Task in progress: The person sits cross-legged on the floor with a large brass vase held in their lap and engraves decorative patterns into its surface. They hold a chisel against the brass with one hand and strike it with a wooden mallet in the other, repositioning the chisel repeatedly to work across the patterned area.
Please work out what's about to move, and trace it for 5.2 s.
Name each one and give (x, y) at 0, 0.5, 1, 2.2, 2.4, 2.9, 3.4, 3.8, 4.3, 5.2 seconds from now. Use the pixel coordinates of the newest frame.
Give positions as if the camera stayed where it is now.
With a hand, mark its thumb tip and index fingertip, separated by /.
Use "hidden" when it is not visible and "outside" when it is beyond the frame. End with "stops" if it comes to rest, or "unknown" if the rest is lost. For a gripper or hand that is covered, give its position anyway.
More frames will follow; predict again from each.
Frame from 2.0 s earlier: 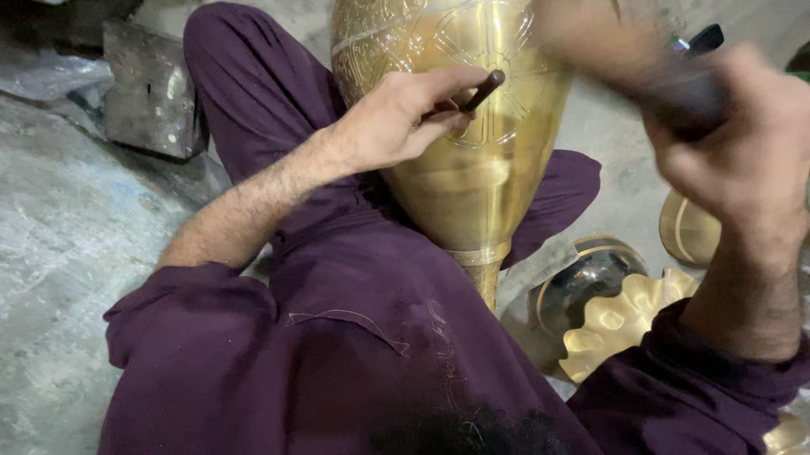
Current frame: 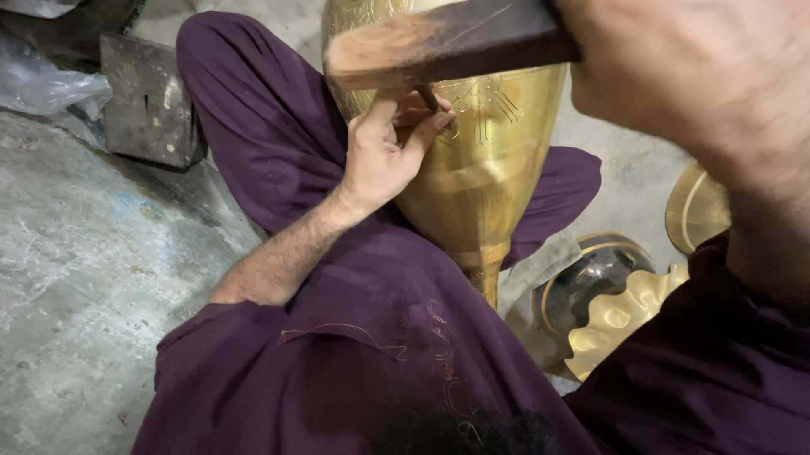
dark metal chisel: (429, 99) (471, 90) (502, 121) (515, 87) (484, 51) (486, 58) (486, 68) (475, 70) (462, 72) (456, 73)
flat wooden mallet: (456, 44) (615, 40) (575, 132) (600, 168) (581, 131) (595, 75) (639, 62) (690, 52) (687, 32) (624, 25)
left hand: (439, 116)/(428, 88) (455, 118)/(474, 74) (466, 134)/(515, 106) (489, 118)/(535, 88) (474, 87)/(488, 33) (472, 85)/(479, 40) (475, 93)/(474, 63) (472, 97)/(463, 73) (467, 102)/(454, 56) (465, 104)/(449, 56)
right hand: (586, 20)/(590, 10) (625, 87)/(644, 63) (587, 158)/(617, 141) (547, 183)/(580, 163) (548, 176)/(570, 157) (625, 118)/(646, 97) (645, 83)/(659, 91) (638, 67)/(652, 72) (637, 58)/(649, 62) (624, 36)/(633, 40)

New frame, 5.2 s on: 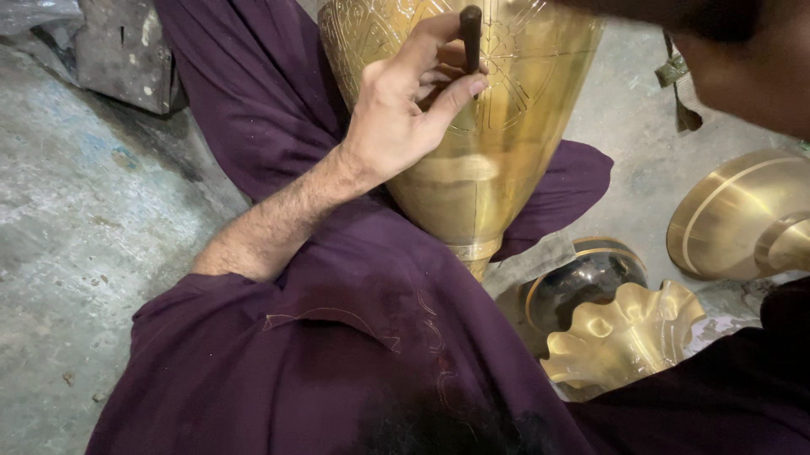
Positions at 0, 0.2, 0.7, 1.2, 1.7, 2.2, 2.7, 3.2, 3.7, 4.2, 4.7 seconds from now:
dark metal chisel: (472, 44) (477, 41) (500, 48) (529, 58) (489, 44) (519, 55) (538, 73) (543, 103) (539, 121) (531, 108) (516, 91)
flat wooden mallet: (671, 11) (704, 11) (626, 21) (741, 51) (740, 53) (630, 36) (692, 78) (732, 166) (697, 167) (625, 134) (768, 109)
left hand: (478, 81)/(467, 22) (481, 81)/(473, 21) (489, 80)/(500, 12) (502, 91)/(532, 33) (478, 83)/(486, 17) (495, 87)/(520, 32) (503, 103)/(555, 51) (503, 122)/(565, 92) (495, 136)/(566, 120) (495, 126)/(549, 98) (486, 117)/(539, 71)
right hand: (668, 25)/(677, 30) (669, 26)/(675, 31) (684, 52)/(702, 36) (679, 91)/(706, 72) (682, 94)/(714, 62) (674, 86)/(701, 54) (654, 112)/(680, 114) (621, 149)/(655, 144) (601, 163)/(628, 162) (610, 154)/(634, 160) (634, 135)/(672, 114)

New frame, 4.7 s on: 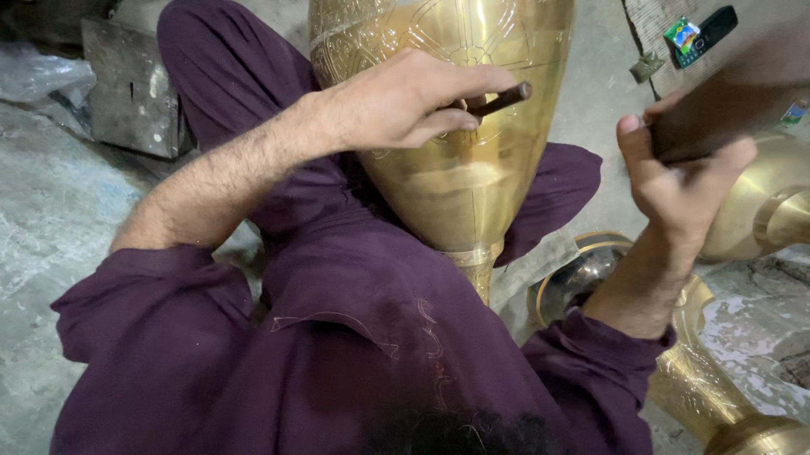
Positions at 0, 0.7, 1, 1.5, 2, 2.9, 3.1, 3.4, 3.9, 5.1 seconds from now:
dark metal chisel: (499, 102) (451, 87) (426, 100) (433, 95) (413, 97) (446, 89) (442, 91) (452, 97) (475, 96) (508, 159)
flat wooden mallet: (734, 95) (680, 39) (524, 32) (558, 39) (447, 31) (535, 49) (545, 44) (538, 55) (568, 60) (560, 183)
left hand: (474, 129)/(518, 83) (449, 120)/(449, 67) (438, 125)/(429, 78) (439, 123)/(435, 79) (432, 122)/(421, 89) (452, 118)/(443, 61) (449, 121)/(439, 68) (449, 124)/(447, 74) (463, 121)/(480, 67) (474, 169)/(523, 159)
right hand: (615, 132)/(647, 109) (616, 73)/(648, 30) (621, 57)/(637, 40) (616, 54)/(632, 37) (601, 38)/(599, 29) (623, 72)/(632, 44) (624, 63)/(639, 49) (616, 69)/(632, 57) (632, 97)/(647, 64) (566, 185)/(588, 181)

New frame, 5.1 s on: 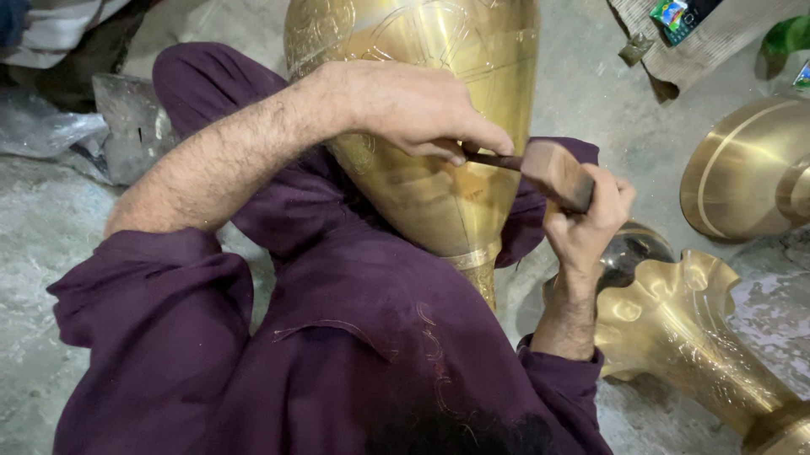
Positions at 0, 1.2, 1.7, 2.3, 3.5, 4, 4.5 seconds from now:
dark metal chisel: (494, 159) (491, 177) (484, 192) (501, 162) (496, 167) (491, 131) (455, 106)
flat wooden mallet: (558, 176) (547, 205) (555, 225) (549, 179) (636, 219) (654, 142) (544, 82)
left hand: (462, 173)/(508, 157) (455, 184)/(509, 185) (450, 188)/(500, 202) (462, 171)/(521, 172) (455, 167)/(514, 171) (457, 154)/(509, 126) (445, 133)/(460, 83)
right hand: (564, 177)/(587, 170) (548, 199)/(568, 197) (535, 206)/(555, 204) (534, 198)/(556, 188) (543, 183)/(569, 187) (572, 154)/(592, 151) (588, 103)/(618, 88)

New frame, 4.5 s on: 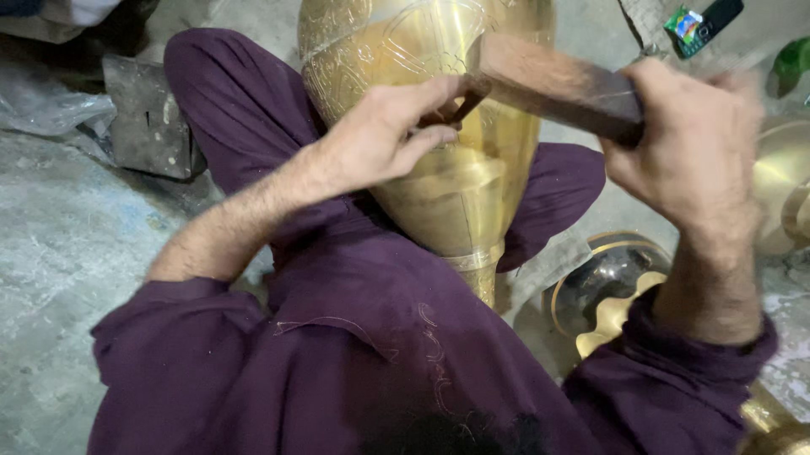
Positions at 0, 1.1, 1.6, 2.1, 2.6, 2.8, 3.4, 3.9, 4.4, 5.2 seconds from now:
dark metal chisel: (466, 106) (416, 111) (426, 95) (414, 116) (431, 92) (444, 80) (456, 85) (454, 82) (469, 89) (508, 115)
flat wooden mallet: (557, 86) (453, 33) (533, 56) (430, 55) (526, 31) (539, 32) (533, 27) (599, 25) (555, 50) (589, 111)
left hand: (454, 133)/(473, 83) (435, 134)/(416, 102) (439, 128)/(430, 74) (431, 138)/(419, 113) (440, 116)/(428, 69) (449, 114)/(442, 56) (455, 114)/(455, 64) (452, 116)/(454, 68) (464, 118)/(477, 65) (476, 138)/(520, 104)
right hand: (601, 109)/(632, 96) (587, 51)/(588, 16) (608, 70)/(632, 43) (605, 63)/(591, 34) (625, 50)/(625, 9) (619, 50)/(635, 12) (610, 53)/outside (623, 57)/(631, 7) (616, 72)/(659, 48) (593, 133)/(623, 125)

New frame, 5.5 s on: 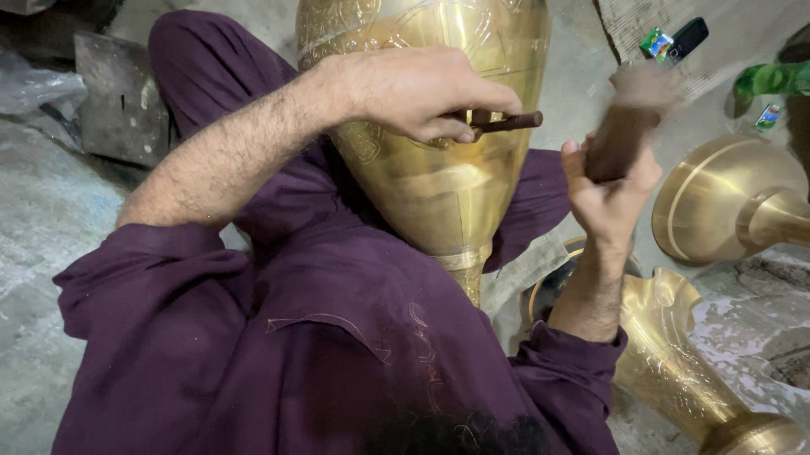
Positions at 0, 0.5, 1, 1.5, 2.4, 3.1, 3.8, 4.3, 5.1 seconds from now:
dark metal chisel: (508, 124) (490, 100) (428, 69) (423, 98) (439, 99) (475, 84) (495, 173) (494, 145) (495, 141)
flat wooden mallet: (626, 124) (569, 88) (592, 142) (535, 91) (493, 51) (678, 122) (555, 209) (627, 186) (639, 186)
left hand: (469, 145)/(512, 119) (465, 126)/(493, 79) (425, 110)/(436, 56) (434, 122)/(423, 75) (436, 120)/(435, 84) (458, 118)/(486, 63) (461, 174)/(509, 176) (464, 158)/(512, 145) (459, 151)/(507, 141)
right hand: (568, 148)/(593, 141) (579, 131)/(615, 112) (539, 177)/(560, 169) (569, 132)/(597, 108) (585, 46)/(607, 24) (573, 152)/(598, 126) (540, 206)/(561, 207) (560, 184)/(585, 181) (555, 176)/(579, 171)

